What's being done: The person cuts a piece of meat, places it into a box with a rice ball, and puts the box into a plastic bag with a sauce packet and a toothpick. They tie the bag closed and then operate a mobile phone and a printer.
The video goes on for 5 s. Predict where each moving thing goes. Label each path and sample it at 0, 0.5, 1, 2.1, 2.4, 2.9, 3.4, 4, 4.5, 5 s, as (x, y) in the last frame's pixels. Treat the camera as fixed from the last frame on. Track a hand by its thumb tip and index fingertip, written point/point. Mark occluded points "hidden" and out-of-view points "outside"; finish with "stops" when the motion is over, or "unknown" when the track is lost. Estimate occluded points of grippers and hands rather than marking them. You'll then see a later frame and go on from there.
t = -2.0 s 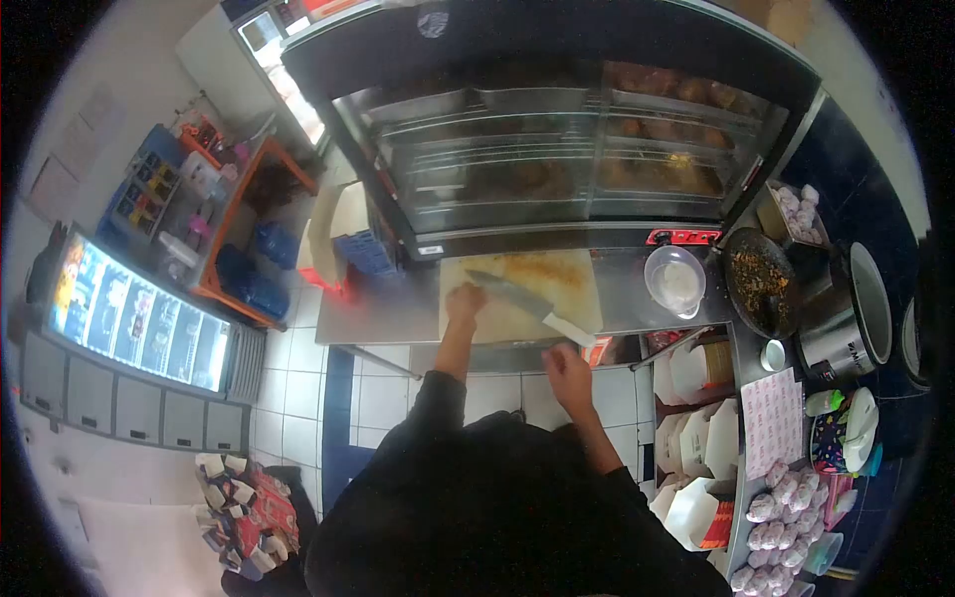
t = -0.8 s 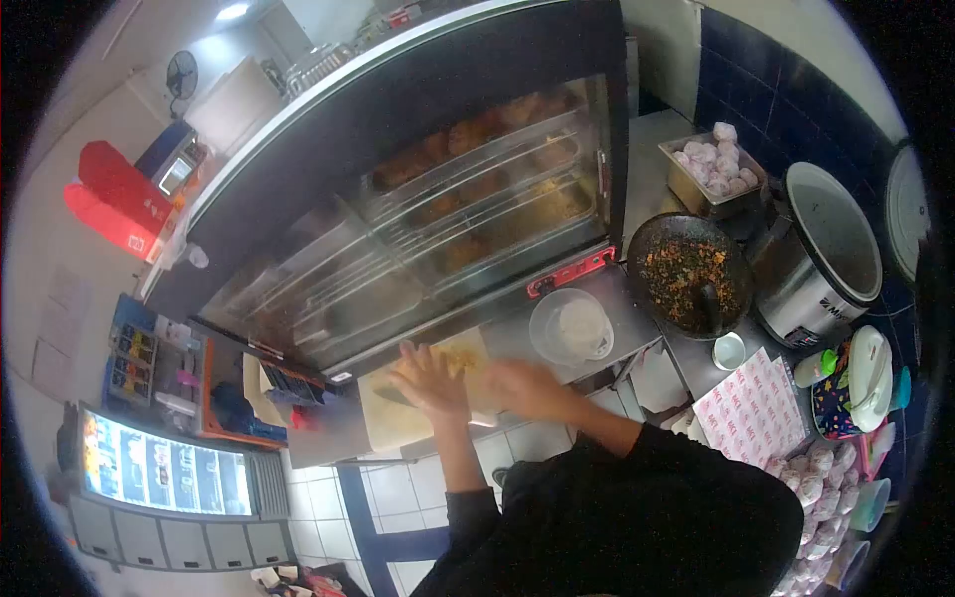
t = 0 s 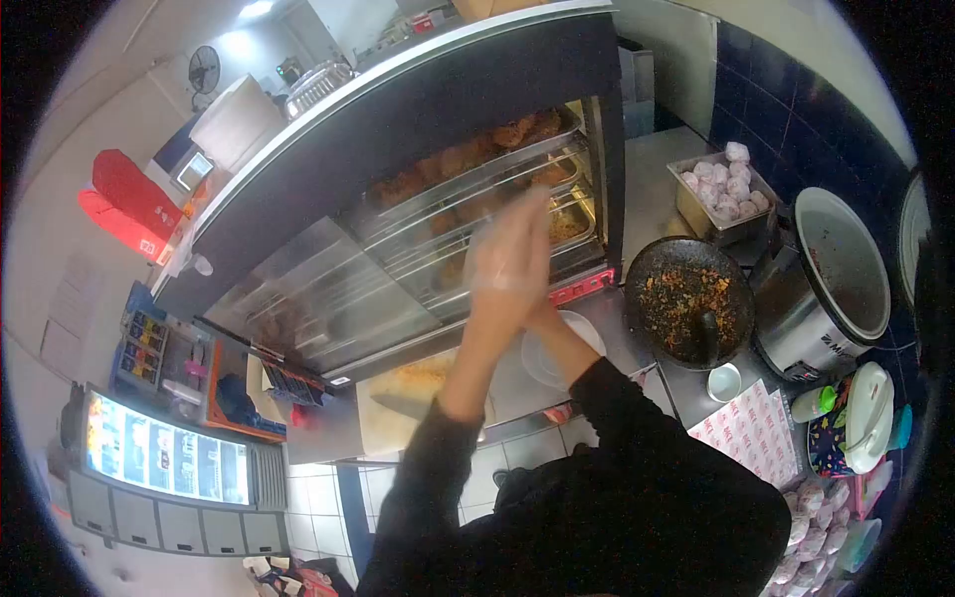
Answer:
white-handled kitchen knife: (422, 407) (422, 407) (422, 407) (404, 417) (410, 425) (415, 426) (414, 430) (416, 427) (442, 425) (445, 425)
sliding glass warmer door: (388, 276) (339, 297) stops
breaded meat cutlet: hidden hidden (477, 156) (395, 412) (408, 416) stops
left hand: (542, 219)/(537, 195) (472, 152)/(468, 150) (475, 178)/(464, 160) (372, 406)/(372, 405) (410, 379)/(413, 374) (415, 381)/(419, 372) (408, 380)/(409, 377) (403, 381)/(404, 373) (428, 372)/(433, 366) (424, 372)/(428, 367)
right hand: (494, 248)/(501, 235) (487, 327)/(491, 315) (483, 359)/(487, 348) (420, 438)/(437, 436) (417, 448)/(435, 443) (421, 449)/(433, 441) (409, 448)/(426, 441) (408, 448)/(423, 438) (440, 451)/(438, 436) (435, 447)/(446, 440)

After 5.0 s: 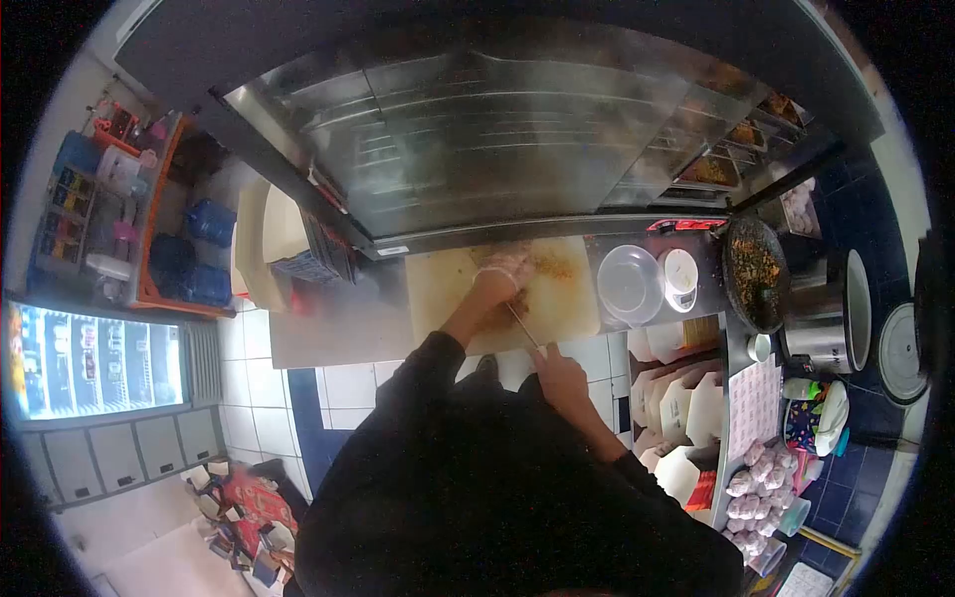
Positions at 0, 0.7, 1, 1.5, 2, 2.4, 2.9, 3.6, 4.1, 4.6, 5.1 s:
white-handled kitchen knife: (522, 325) (529, 319) (518, 291) (519, 279) stops
sliding glass warmer door: (530, 131) (530, 131) (530, 131) (613, 147) (726, 150) (732, 151) (676, 152) stops
clear plastic bowl: (630, 284) (630, 284) (630, 284) (630, 284) (632, 277) (683, 274) stops
dark cooler lid: hidden hidden hidden hidden hidden hidden hidden (528, 309) (529, 277) (487, 296) hidden
left hand: (529, 259)/(522, 252) (533, 246)/(528, 245) (486, 268)/(473, 268) (557, 298)/(557, 289) (604, 299)/(599, 290) (650, 286)/(647, 278) (655, 319)/(656, 313) (532, 332)/(527, 317) (551, 300)/(556, 289) (499, 286)/(500, 269) (534, 313)/(537, 294)
right hand: (537, 358)/(546, 350) (545, 346)/(563, 341) (574, 267)/(592, 254) (710, 161)/(721, 160) (779, 175)/(783, 181) (789, 178)/(793, 185) (796, 240)/(791, 245) (546, 470)/(539, 472) (522, 487)/(519, 486) (519, 481)/(514, 482) (516, 472)/(511, 472)

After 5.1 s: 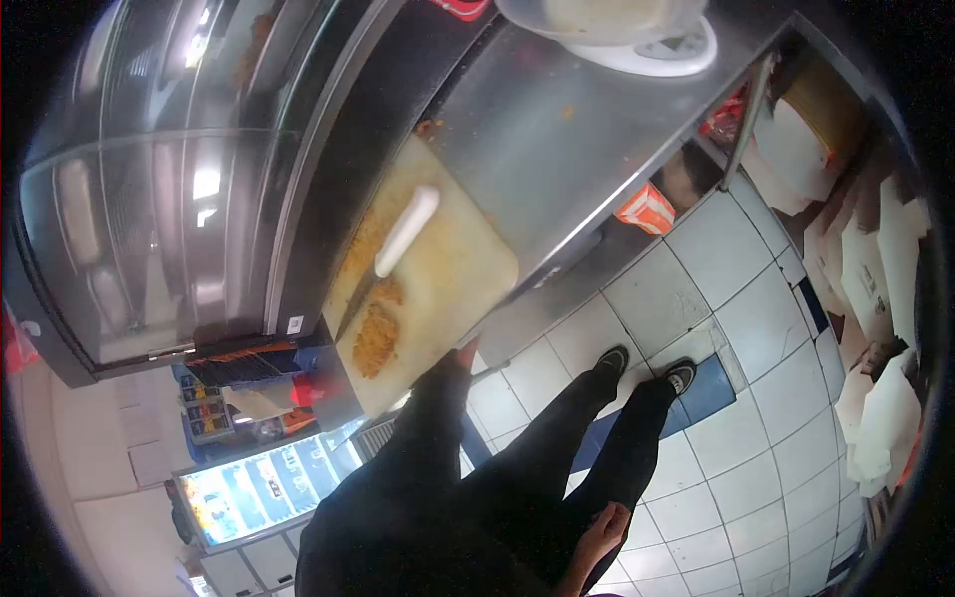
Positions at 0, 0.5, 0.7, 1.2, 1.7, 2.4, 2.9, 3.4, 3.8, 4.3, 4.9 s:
breaded meat cutlet: (378, 328) (378, 328) (378, 328) (378, 328) (378, 328) (378, 328) (378, 328) (378, 328) (370, 329) (386, 305) (376, 306)
blue and orange takeout box: hidden (210, 374) (210, 374) (216, 361) (219, 353) (211, 356) (169, 400) (255, 532) outside outside hidden
left hand: (542, 262)/(529, 233) (443, 464)/(444, 441) (335, 456)/(336, 446) (241, 418)/(229, 408) (236, 412)/(221, 399) (242, 407)/(226, 394) (241, 404)/(225, 390) (335, 382)/(311, 364) (341, 375)/(355, 340) (389, 356)/(402, 307) (377, 342)/(387, 303)
right hand: (613, 502)/(611, 502) (556, 475)/(561, 470) (335, 463)/(339, 455) (225, 380)/(228, 372) (236, 381)/(241, 375) (227, 377)/(229, 372) (170, 405)/(166, 396) (269, 585)/(270, 570) outside outside unknown

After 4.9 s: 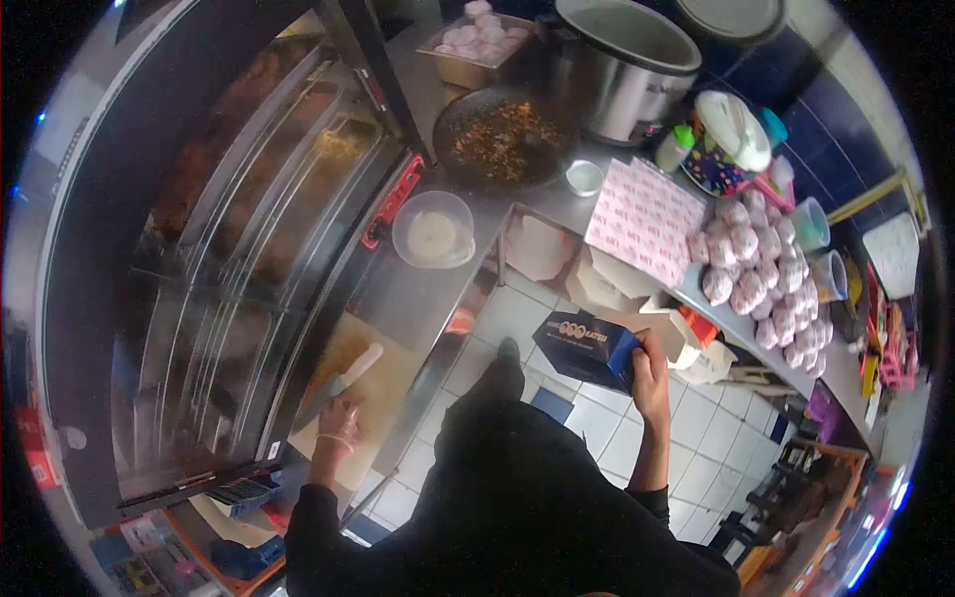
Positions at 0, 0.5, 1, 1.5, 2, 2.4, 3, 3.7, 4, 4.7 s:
breaded meat cutlet: (343, 409) (450, 353) (563, 290) (649, 238) (649, 238) (649, 238) (649, 238) (649, 238) (649, 238) (653, 252)
blue and orange takeout box: (594, 348) (655, 230) (662, 224) (663, 230) (660, 234) (658, 232) (652, 231) (657, 225) (652, 225) (666, 234)
paper-wrapped rice ball: hidden hidden hidden hidden hidden (497, 30) (524, 19) (650, 206) (660, 202) (669, 217)
left hand: (359, 422)/(362, 395) (360, 397)/(347, 367) (669, 222)/(670, 202) (656, 180)/(656, 178) (492, 37)/(483, 32) (502, 40)/(498, 32) (519, 26)/(515, 26) (664, 223)/(663, 226) (671, 224)/(668, 207) (664, 199)/(658, 194)
right hand: (638, 348)/(630, 345) (662, 254)/(665, 239) (654, 260)/(646, 246) (655, 254)/(650, 238) (651, 252)/(655, 238) (653, 249)/(668, 246) (663, 249)/(671, 267) (665, 257)/(680, 263) (665, 258)/(679, 263) (683, 277)/(691, 273)

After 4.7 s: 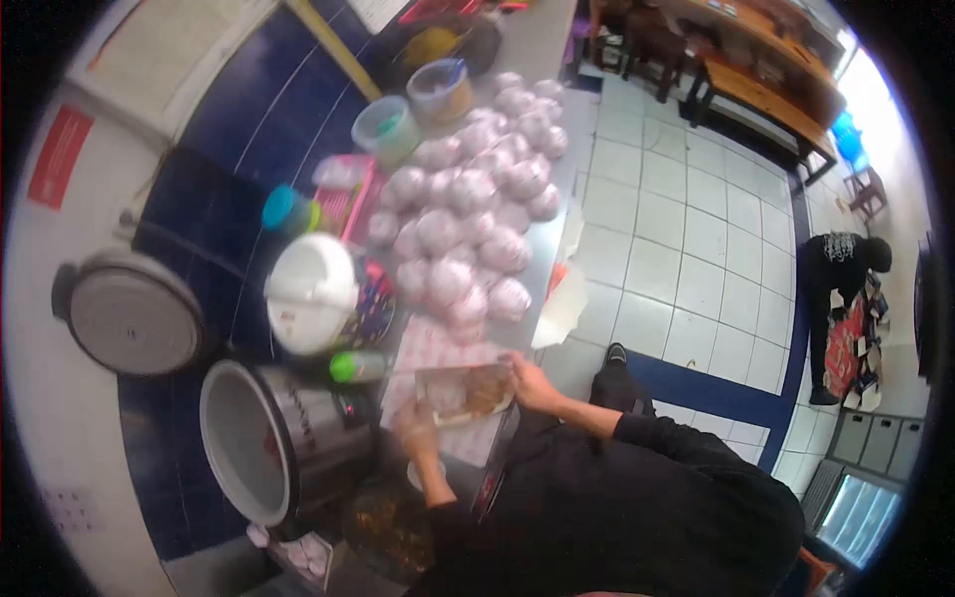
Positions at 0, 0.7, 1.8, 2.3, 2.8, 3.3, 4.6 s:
breaded meat cutlet: (485, 393) (662, 225) (608, 37) (551, 24) stops
blue and orange takeout box: (466, 393) (654, 212) (599, 27) (547, 17) stops
paper-wrapped rice ball: (446, 394) (639, 215) (594, 33) (544, 23) stops
left hand: (426, 397)/(418, 395) (614, 208)/(603, 206) (578, 22)/(573, 30) (535, 17)/(527, 29) (548, 38)/(543, 48) (552, 8)/(549, 18) outside/(515, 8)
right hand: (511, 367)/(502, 352) (691, 191)/(680, 185) outside/(629, 2) outside outside outside outside

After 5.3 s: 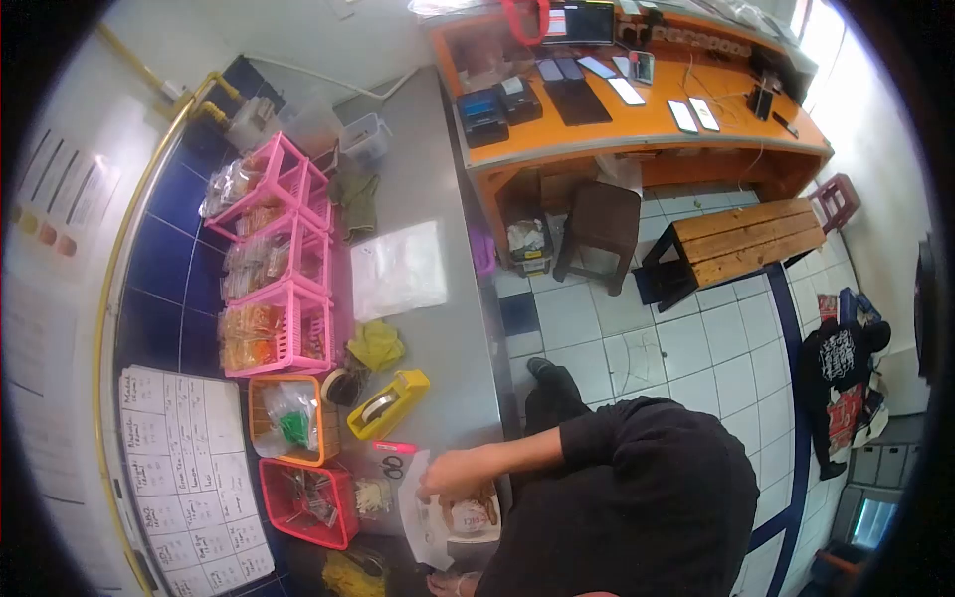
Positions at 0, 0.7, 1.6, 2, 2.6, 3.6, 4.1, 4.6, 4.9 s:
clear sauce packet: (436, 494) (464, 492) hidden hidden hidden hidden hidden hidden hidden
left hand: (436, 497)/(431, 488) (442, 530)/(441, 524) (425, 557)/(425, 544) (387, 574)/(384, 568) (454, 529)/(448, 539) (461, 528)/(464, 522) (425, 527)/(411, 538) (454, 365)/(433, 380) (474, 344)/(454, 361)
right hand: (442, 505)/(434, 493) (469, 497)/(466, 487) (459, 478)/(459, 466) (409, 442)/(400, 433) (430, 480)/(444, 463) (454, 477)/(441, 467) (471, 380)/(473, 373) (559, 68)/(566, 70) (548, 48)/(555, 47)

